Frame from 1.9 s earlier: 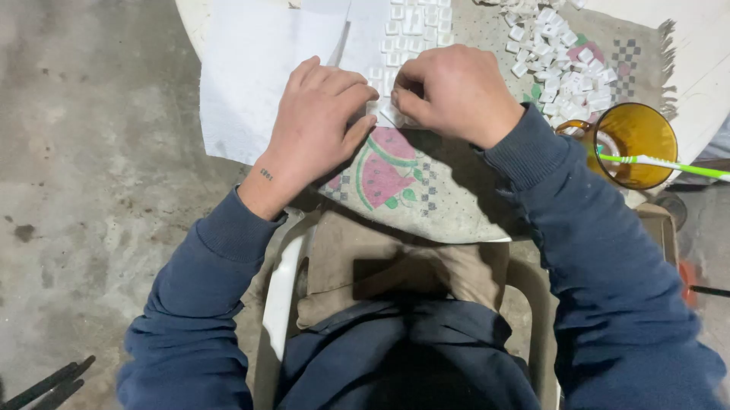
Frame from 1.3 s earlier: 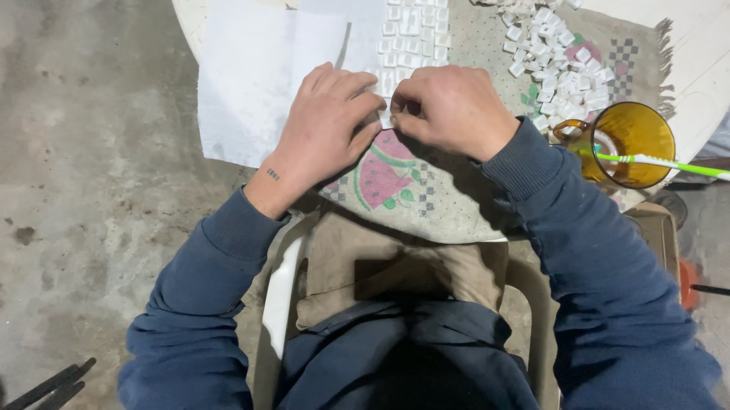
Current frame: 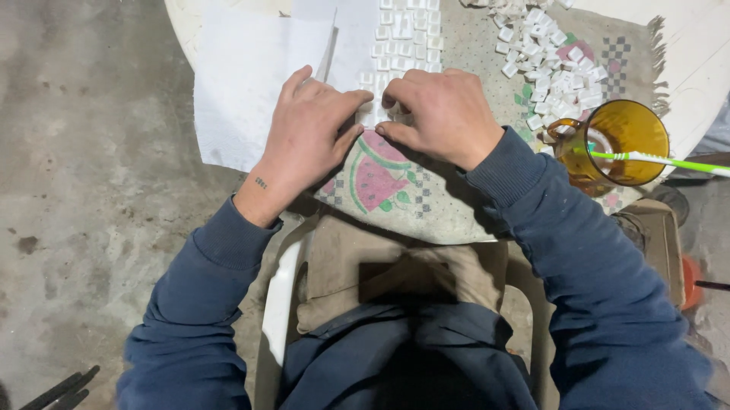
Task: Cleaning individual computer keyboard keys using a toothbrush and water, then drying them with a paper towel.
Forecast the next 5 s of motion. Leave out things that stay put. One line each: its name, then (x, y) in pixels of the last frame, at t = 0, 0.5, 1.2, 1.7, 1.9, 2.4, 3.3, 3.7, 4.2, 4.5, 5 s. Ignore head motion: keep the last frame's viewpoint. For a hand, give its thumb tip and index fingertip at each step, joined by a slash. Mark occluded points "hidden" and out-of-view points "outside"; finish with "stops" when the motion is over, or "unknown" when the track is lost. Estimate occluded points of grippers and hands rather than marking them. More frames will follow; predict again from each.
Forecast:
green and white toothbrush: (667, 162) (667, 162) (667, 162) (667, 162) (667, 162) (667, 162) (667, 162) (667, 162) (667, 162) (667, 162) (649, 130)
white paper towel: (251, 83) (251, 83) (251, 83) (251, 83) (251, 83) (308, 87) (259, 50) stops
white keycap: hidden hidden hidden hidden hidden hidden hidden hidden hidden (578, 98) (503, 184)
white keycap: (381, 117) (390, 103) stops
left hand: (360, 126)/(368, 95) (362, 126)/(363, 103) (366, 127)/(367, 107) (363, 104)/(358, 82) (371, 101)/(360, 79) (309, 69)/(292, 34) unknown
right hand: (381, 128)/(396, 104) (401, 127)/(403, 109) (394, 126)/(404, 113) (396, 123)/(412, 108) (417, 142)/(426, 129) (513, 251)/(510, 235) (468, 254)/(464, 248) (489, 247)/(484, 233) (494, 252)/(482, 239) (542, 263)/(533, 250) outside/(709, 106)

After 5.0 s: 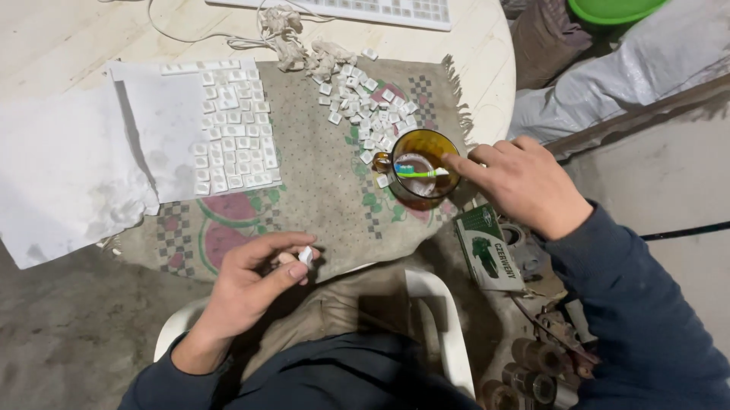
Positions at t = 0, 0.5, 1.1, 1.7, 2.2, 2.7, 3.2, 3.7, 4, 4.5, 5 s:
green and white toothbrush: (443, 172) (451, 181) (470, 168) (427, 225) (430, 236) (436, 235) (419, 235) (422, 232) (422, 238) (417, 236) (414, 233)
white keycap: (306, 256) (317, 253) (329, 238) (401, 201) (409, 210) (404, 213) (390, 195) (401, 196) (396, 211) (396, 203) (405, 210)
left hand: (302, 268)/(310, 243) (309, 265)/(319, 242) (324, 249)/(330, 225) (403, 210)/(406, 189) (413, 215)/(416, 194) (403, 222)/(409, 200) (389, 207)/(395, 185) (398, 207)/(404, 188) (406, 218)/(403, 200) (397, 209)/(403, 194) (401, 216)/(407, 207)
right hand: (491, 176)/(453, 155) (480, 180)/(464, 174) (493, 185)/(497, 179) (440, 247)/(440, 220) (450, 252)/(454, 229) (450, 258)/(453, 237) (433, 255)/(439, 233) (435, 250)/(442, 229) (435, 254)/(441, 231) (429, 256)/(434, 233) (423, 255)/(428, 231)

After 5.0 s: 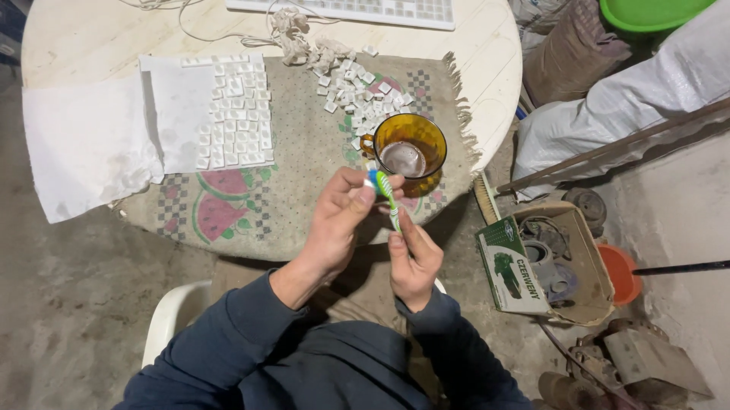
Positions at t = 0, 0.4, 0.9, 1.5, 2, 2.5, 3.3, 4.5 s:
green and white toothbrush: (396, 222) (385, 234) (393, 223) (400, 225) (393, 227) (409, 232) (397, 236) (394, 244)
white keycap: (370, 182) (363, 191) (375, 199) (350, 187) (346, 195) (346, 216) stops
left hand: (363, 186)/(373, 181) (355, 189)/(364, 182) (372, 200)/(382, 176) (352, 195)/(357, 179) (350, 205)/(360, 185) (342, 227)/(362, 211) (354, 230)/(356, 210) (348, 227)/(350, 205)
right hand: (395, 237)/(401, 212) (386, 244)/(394, 219) (391, 237)/(400, 211) (398, 238)/(403, 214) (396, 238)/(399, 217) (410, 242)/(407, 225) (399, 244)/(398, 224) (394, 251)/(395, 232)

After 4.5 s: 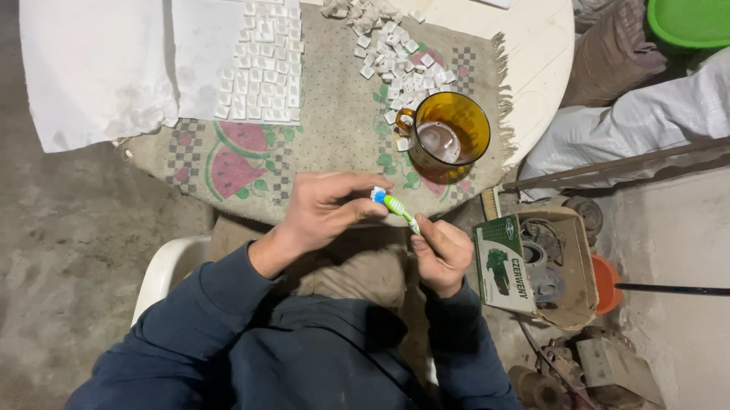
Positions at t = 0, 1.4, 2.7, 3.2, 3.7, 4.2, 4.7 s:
green and white toothbrush: (415, 227) (409, 218) (398, 224) (403, 218) (405, 228) (411, 223) (415, 228)
white keycap: (376, 192) (340, 182) (340, 182) (347, 177) (343, 197) (343, 207) (347, 212)
left hand: (379, 205)/(384, 182) (342, 195)/(359, 169) (345, 195)/(356, 176) (345, 188)/(357, 168) (335, 207)/(349, 189) (340, 219)/(354, 204) (342, 219)/(351, 205)
right hand: (414, 233)/(419, 214) (402, 230)/(406, 207) (392, 232)/(394, 212) (399, 228)/(402, 207) (404, 233)/(405, 216) (404, 232)/(404, 220) (420, 235)/(411, 222)

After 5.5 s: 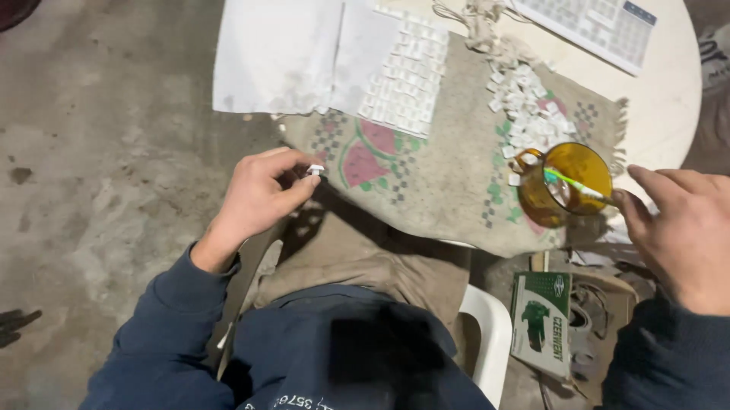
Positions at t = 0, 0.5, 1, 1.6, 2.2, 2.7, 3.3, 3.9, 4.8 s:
green and white toothbrush: (605, 198) (615, 213) stops
white paper towel: (277, 55) (277, 55) (277, 55) (261, 51) (274, 130) (265, 191) (271, 200) (290, 197) (302, 192)
white keycap: (316, 170) (288, 94) (292, 85) hidden hidden hidden hidden hidden hidden
left hand: (315, 178)/(317, 165) (278, 93)/(285, 85) (249, 128)/(251, 123) (250, 116)/(246, 105) (280, 181)/(275, 140) (299, 239)/(297, 208) (299, 236)/(301, 209) (313, 238)/(320, 210) (319, 237)/(326, 221)
right hand: (615, 197)/(629, 186) (322, 107)/(328, 101) (316, 85)/(333, 85) (279, 101)/(280, 84) (299, 176)/(280, 158) (329, 230)/(317, 217) (333, 231)/(330, 220) (330, 241)/(323, 231) (341, 240)/(345, 227)

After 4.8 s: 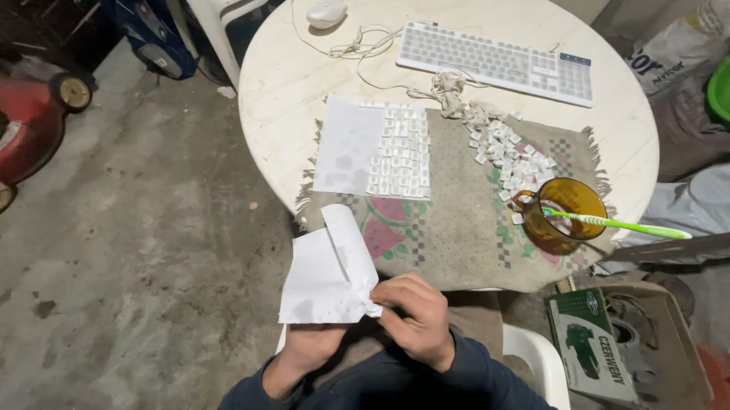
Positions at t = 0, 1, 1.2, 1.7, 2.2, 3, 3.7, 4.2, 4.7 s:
white paper towel: (328, 271) (331, 266) (332, 266) (327, 267) (313, 266) (318, 258) (319, 264) (320, 271) (319, 276)
left hand: (354, 308)/(358, 293) (338, 304)/(341, 293) (336, 301)/(339, 290) (339, 305)/(336, 295) (334, 304)/(327, 291) (322, 298)/(297, 266) (333, 305)/(321, 282) (347, 310)/(337, 295) (345, 315)/(337, 299)
right hand: (376, 306)/(377, 294) (365, 296)/(361, 283) (377, 298)/(371, 289) (353, 308)/(349, 294) (342, 296)/(351, 285) (337, 304)/(344, 294) (348, 296)/(350, 288) (359, 298)/(363, 285) (365, 308)/(366, 294)

